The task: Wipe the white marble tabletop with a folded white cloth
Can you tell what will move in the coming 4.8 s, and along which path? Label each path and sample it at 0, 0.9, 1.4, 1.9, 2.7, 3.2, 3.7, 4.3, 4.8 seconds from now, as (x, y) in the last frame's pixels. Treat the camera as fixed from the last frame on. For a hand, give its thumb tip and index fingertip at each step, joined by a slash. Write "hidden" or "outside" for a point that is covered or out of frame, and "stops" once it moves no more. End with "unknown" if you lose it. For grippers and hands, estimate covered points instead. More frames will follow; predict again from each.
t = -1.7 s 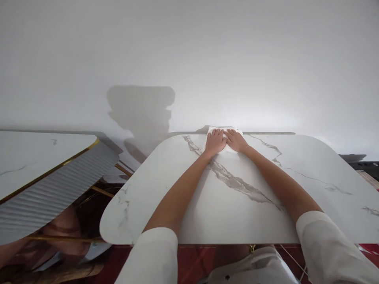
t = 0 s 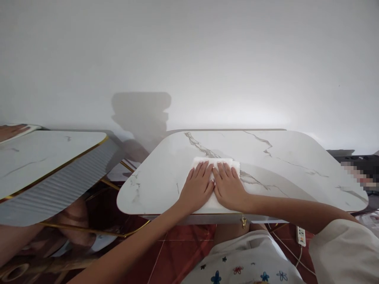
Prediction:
folded white cloth: (214, 181) (235, 191) (234, 147) (232, 134) (243, 135) (245, 148) (245, 170) (259, 192) (268, 167)
left hand: (210, 181)/(213, 166) (232, 191)/(233, 173) (231, 145)/(230, 137) (229, 132)/(230, 127) (241, 133)/(241, 129) (241, 146)/(242, 138) (240, 172)/(241, 159) (255, 192)/(255, 173) (264, 169)/(264, 155)
right hand: (215, 184)/(212, 168) (238, 191)/(231, 174) (235, 145)/(234, 138) (233, 131)/(232, 128) (245, 133)/(244, 128) (246, 145)/(245, 138) (246, 172)/(244, 159) (260, 192)/(255, 172) (268, 168)/(264, 155)

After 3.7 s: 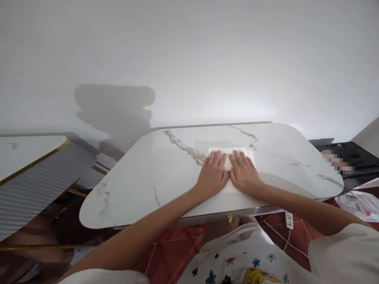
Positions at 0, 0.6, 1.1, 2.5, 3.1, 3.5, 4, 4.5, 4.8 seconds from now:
folded white cloth: (230, 166) (244, 188) (253, 162) (248, 128) (253, 142) (255, 161) (260, 184) (275, 173) (266, 151)
left hand: (225, 169)/(225, 155) (240, 189)/(240, 169) (250, 164)/(250, 150) (246, 128)/(245, 122) (251, 142)/(249, 134) (253, 162)/(251, 148) (261, 187)/(256, 168) (275, 175)/(271, 159) (265, 152)/(262, 141)
right hand: (230, 169)/(229, 155) (245, 188)/(239, 168) (254, 163)/(250, 150) (249, 127)/(247, 122) (255, 141)/(252, 133) (257, 160)/(253, 148) (263, 186)/(257, 167) (276, 172)/(270, 157) (268, 150)/(262, 141)

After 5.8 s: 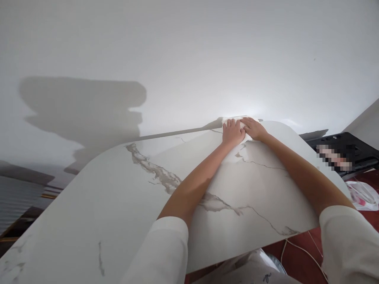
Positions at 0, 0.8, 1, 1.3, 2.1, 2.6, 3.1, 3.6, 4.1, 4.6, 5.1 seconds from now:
folded white cloth: (242, 129) (256, 139) (261, 149) (270, 168) (293, 187) (276, 146) (261, 130) (257, 126) (266, 126) (284, 140) (303, 162)
left hand: (241, 129)/(240, 122) (257, 141)/(254, 130) (262, 150)/(257, 138) (271, 172)/(265, 155) (299, 190)/(289, 168) (278, 149)/(273, 138) (264, 130)/(262, 123) (259, 125)/(256, 120) (270, 127)/(265, 119) (286, 141)/(282, 131) (305, 166)/(300, 151)
right hand: (244, 127)/(239, 121) (259, 137)/(253, 129) (264, 146)/(258, 136) (274, 167)/(266, 152) (298, 185)/(288, 166) (279, 145)/(273, 136) (266, 128)/(262, 122) (261, 124)/(256, 119) (270, 124)/(265, 119) (286, 138)/(281, 130) (306, 162)/(298, 149)

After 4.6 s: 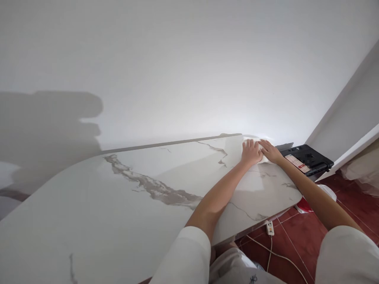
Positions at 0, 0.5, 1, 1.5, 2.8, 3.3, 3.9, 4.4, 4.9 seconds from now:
folded white cloth: (259, 150) (272, 166) (282, 177) (278, 160) (246, 144) (203, 171) outside outside (17, 249)
left hand: (259, 150)/(256, 142) (273, 168)/(270, 157) (286, 180)/(279, 166) (282, 161)/(278, 152) (248, 144)/(247, 137) (199, 171)/(202, 159) outside outside outside
right hand: (260, 148)/(256, 142) (275, 166)/(269, 156) (286, 176)/(279, 166) (282, 159)/(277, 151) (248, 143)/(244, 136) (203, 168)/(202, 159) outside/(20, 244) outside (2, 248)/(41, 212)

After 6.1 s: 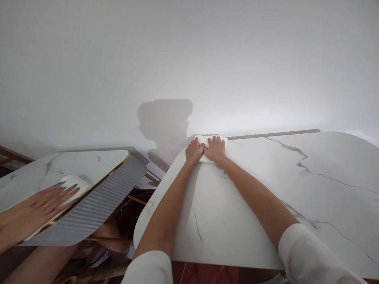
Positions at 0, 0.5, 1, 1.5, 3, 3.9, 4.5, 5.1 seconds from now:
folded white cloth: (207, 148) (210, 160) (194, 201) (190, 230) (220, 145) (231, 162) (223, 203) (238, 220)
left hand: (202, 144)/(199, 139) (202, 156)/(199, 143) (186, 191)/(191, 175) (183, 219)/(185, 196) (217, 142)/(217, 135) (228, 157)/(227, 147) (217, 196)/(218, 176) (233, 211)/(231, 187)
right hand: (205, 146)/(209, 139) (206, 159)/(212, 149) (188, 204)/(195, 182) (186, 237)/(191, 206) (219, 144)/(221, 138) (231, 162)/(232, 151) (220, 207)/(223, 184) (238, 224)/(236, 197)

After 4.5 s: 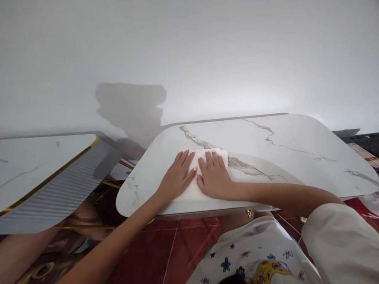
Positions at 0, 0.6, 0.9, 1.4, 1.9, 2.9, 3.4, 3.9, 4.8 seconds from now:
folded white cloth: (200, 174) (213, 185) (215, 164) (211, 137) (206, 128) (218, 136) (214, 155) (211, 179) (222, 142)
left hand: (194, 169)/(195, 152) (208, 179)/(207, 160) (209, 158)/(208, 146) (207, 134)/(206, 126) (203, 124)/(202, 119) (215, 133)/(214, 125) (209, 151)/(209, 140) (207, 174)/(207, 157) (219, 138)/(219, 129)
right hand: (197, 176)/(200, 158) (212, 186)/(211, 167) (212, 164)/(212, 150) (210, 136)/(210, 129) (206, 125)/(206, 120) (217, 134)/(217, 126) (213, 153)/(214, 142) (210, 182)/(210, 163) (221, 140)/(221, 132)

